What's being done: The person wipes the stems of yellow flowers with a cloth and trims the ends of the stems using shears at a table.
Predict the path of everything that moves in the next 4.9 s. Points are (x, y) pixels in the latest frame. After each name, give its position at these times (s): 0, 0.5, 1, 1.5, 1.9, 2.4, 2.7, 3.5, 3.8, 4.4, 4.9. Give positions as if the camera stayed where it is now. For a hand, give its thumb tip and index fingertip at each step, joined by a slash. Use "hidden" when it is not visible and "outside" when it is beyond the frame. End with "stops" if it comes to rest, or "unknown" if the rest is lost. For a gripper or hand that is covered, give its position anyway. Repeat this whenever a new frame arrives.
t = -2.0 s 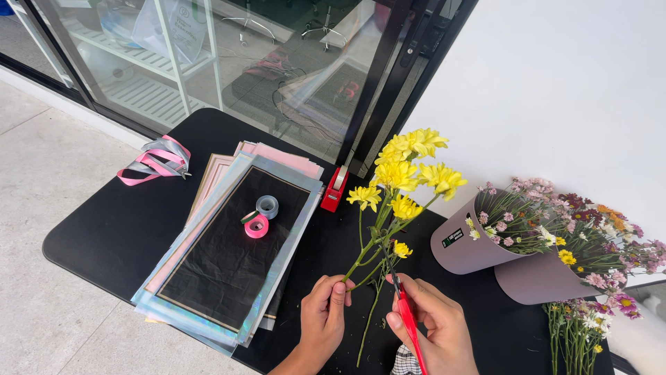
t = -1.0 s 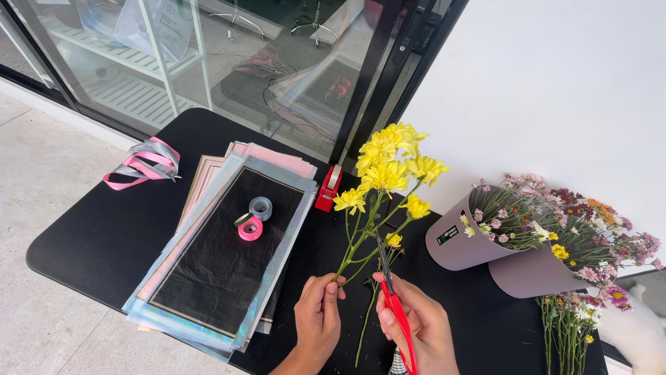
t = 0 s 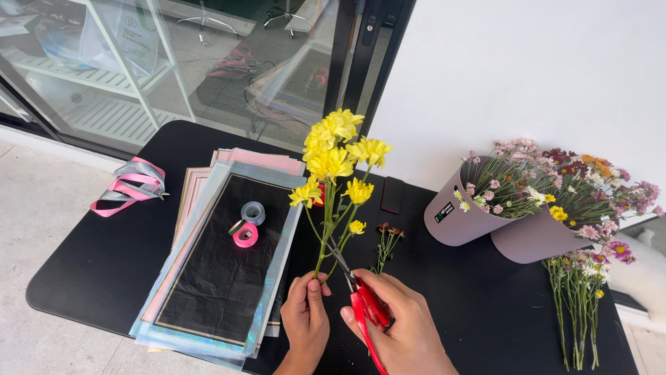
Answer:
yellow chrysanthemum stem: (332, 196) (333, 197) (345, 207) (350, 208) (354, 210) (357, 213) (358, 215) (362, 227) (364, 236) (368, 242) (369, 243)
red-handled shears: (361, 299) (363, 296) (370, 300) (373, 306) (375, 308) (380, 309) (383, 310) (398, 315) (403, 315) stops
left hand: (316, 282)/(327, 276) (317, 285)/(327, 278) (316, 289)/(325, 283) (319, 290)/(328, 285) (318, 291)/(327, 286) (316, 292)/(324, 287) (314, 292)/(323, 287) (303, 290)/(306, 283) (288, 287)/(293, 280) (278, 280)/(287, 278) (279, 280)/(289, 278)
right hand: (342, 309)/(349, 277) (342, 304)/(351, 270) (353, 307)/(352, 278) (355, 312)/(356, 283) (357, 313)/(358, 285) (361, 315)/(360, 292) (365, 321)/(359, 297) (370, 335)/(383, 291) (374, 336)/(387, 289) (383, 346)/(389, 298) (382, 340)/(386, 294)

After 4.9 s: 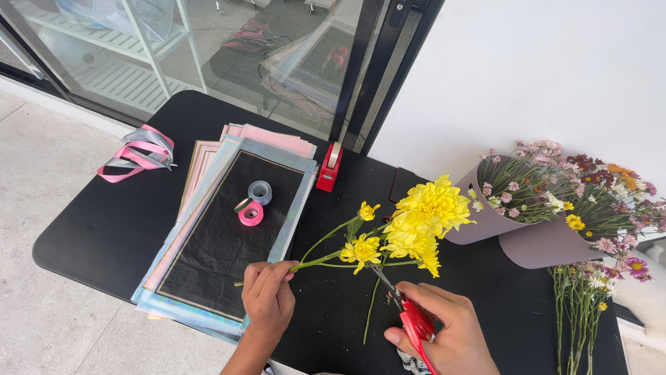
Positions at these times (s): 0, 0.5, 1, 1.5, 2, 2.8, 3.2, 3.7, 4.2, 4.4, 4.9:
yellow chrysanthemum stem: (380, 235) (378, 237) (377, 238) (378, 238) (374, 232) (373, 244) (354, 223) (307, 195) (323, 184) (323, 182) (349, 176)
red-handled shears: (411, 317) (408, 316) (409, 318) (408, 318) (412, 319) (408, 330) (402, 317) (351, 283) (348, 258) (347, 250) (370, 233)
left hand: (284, 265)/(295, 264) (282, 266)/(295, 266) (284, 268)/(295, 268) (284, 267)/(296, 268) (280, 267)/(292, 267) (280, 271)/(292, 271) (275, 271)/(289, 269) (282, 270)/(299, 272) (306, 265)/(325, 271) (311, 260)/(328, 266) (324, 243)/(324, 231)
right hand: (384, 336)/(393, 289) (386, 329)/(395, 292) (382, 335)/(395, 290) (380, 332)/(393, 290) (379, 339)/(396, 285) (382, 348)/(382, 310) (379, 337)/(385, 295) (348, 291)/(358, 273) (346, 265)/(355, 253) (345, 257)/(353, 246) (366, 237)/(370, 226)

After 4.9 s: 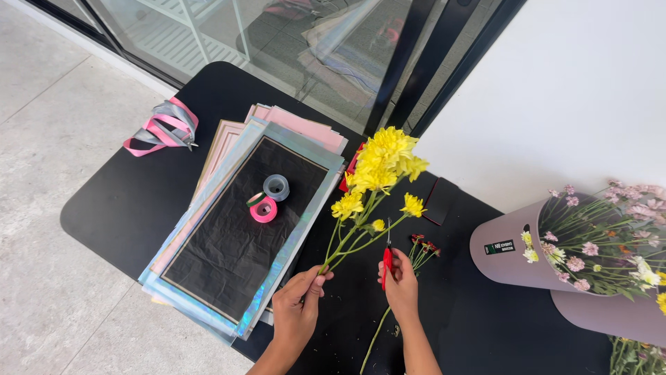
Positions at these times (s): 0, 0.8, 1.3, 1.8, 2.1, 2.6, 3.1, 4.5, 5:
yellow chrysanthemum stem: (366, 203) (379, 204) (387, 215) (399, 233) (403, 242) (407, 245) (402, 242) (402, 247) (394, 235)
red-handled shears: (388, 259) (404, 300) (412, 332) (390, 332) (391, 338) (395, 340) stops
left hand: (323, 281)/(326, 266) (322, 269)/(327, 255) (324, 287)/(330, 272) (342, 322)/(348, 304) (344, 333)/(351, 314) (347, 341)/(354, 321) (346, 343)/(353, 323) (350, 356)/(359, 338) (343, 341)/(351, 321)
right hand: (382, 265)/(390, 250) (391, 313)/(409, 282) (392, 343)/(412, 301) (372, 337)/(397, 307) (372, 341)/(397, 314) (373, 335)/(406, 317) (375, 331)/(412, 317) stops

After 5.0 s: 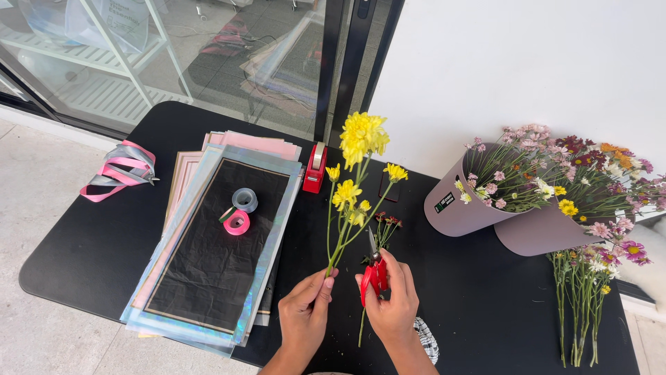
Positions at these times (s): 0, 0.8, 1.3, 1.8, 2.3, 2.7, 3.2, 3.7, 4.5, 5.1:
yellow chrysanthemum stem: (352, 190) (306, 201) (302, 196) (313, 210) (327, 242) (371, 293) (477, 329) (584, 368) (587, 370) (404, 302)
red-handled shears: (376, 271) (354, 227) (348, 218) (357, 215) stops
small yellow flower sprig: hidden (337, 251) (337, 251) (336, 255) (352, 289) outside outside outside hidden hidden
left hand: (332, 284)/(334, 269) (300, 274)/(302, 266) (303, 262)/(303, 255) (314, 280)/(314, 273) (319, 324)/(322, 316) outside/(346, 367) outside outside outside outside
right hand: (359, 274)/(381, 253) (352, 230)/(360, 225) (346, 225)/(354, 214) (329, 274)/(333, 249) (346, 297)/(345, 286) outside/(390, 368) outside outside outside outside

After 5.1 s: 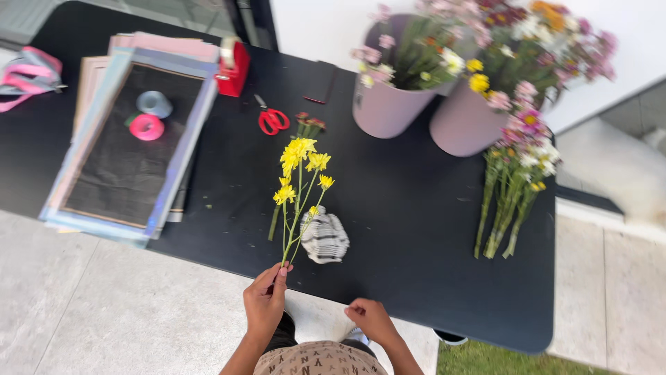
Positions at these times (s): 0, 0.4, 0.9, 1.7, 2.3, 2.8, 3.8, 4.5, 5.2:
yellow chrysanthemum stem: (300, 195) (237, 171) (225, 154) (228, 123) (226, 102) (229, 106) (231, 112) (233, 108) (193, 97)
left hand: (284, 273)/(287, 263) (223, 250)/(229, 242) (210, 238)/(219, 229) (220, 203)/(224, 194) (195, 187)/(200, 176) (189, 182)/(192, 169) (190, 188)/(188, 175) (185, 189)/(177, 173) (178, 186)/(186, 177)
right hand: (347, 310)/(350, 318) (281, 244)/(279, 244) (263, 213)/(262, 209) (243, 168)/(240, 164) (194, 124)/(202, 116) (188, 124)/(191, 130) (187, 128)/(197, 142) (194, 131)/(200, 143) (160, 138)/(159, 127)

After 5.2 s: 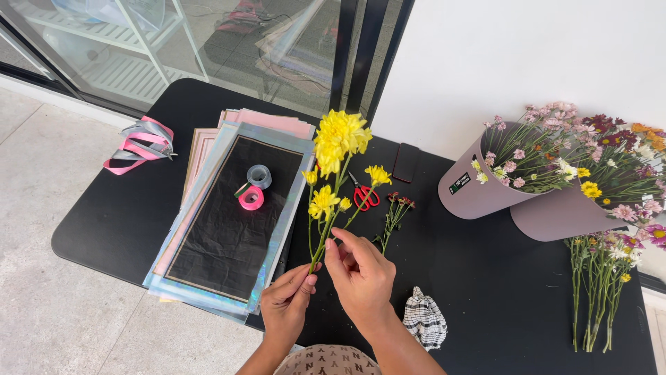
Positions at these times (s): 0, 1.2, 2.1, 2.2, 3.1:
yellow chrysanthemum stem: (333, 190) (380, 203) (362, 193) (362, 193) (327, 201)
right hand: (330, 242)/(333, 233) (363, 229)/(370, 224) (355, 225)/(355, 234) (356, 226)/(357, 242) (377, 291)/(376, 300)

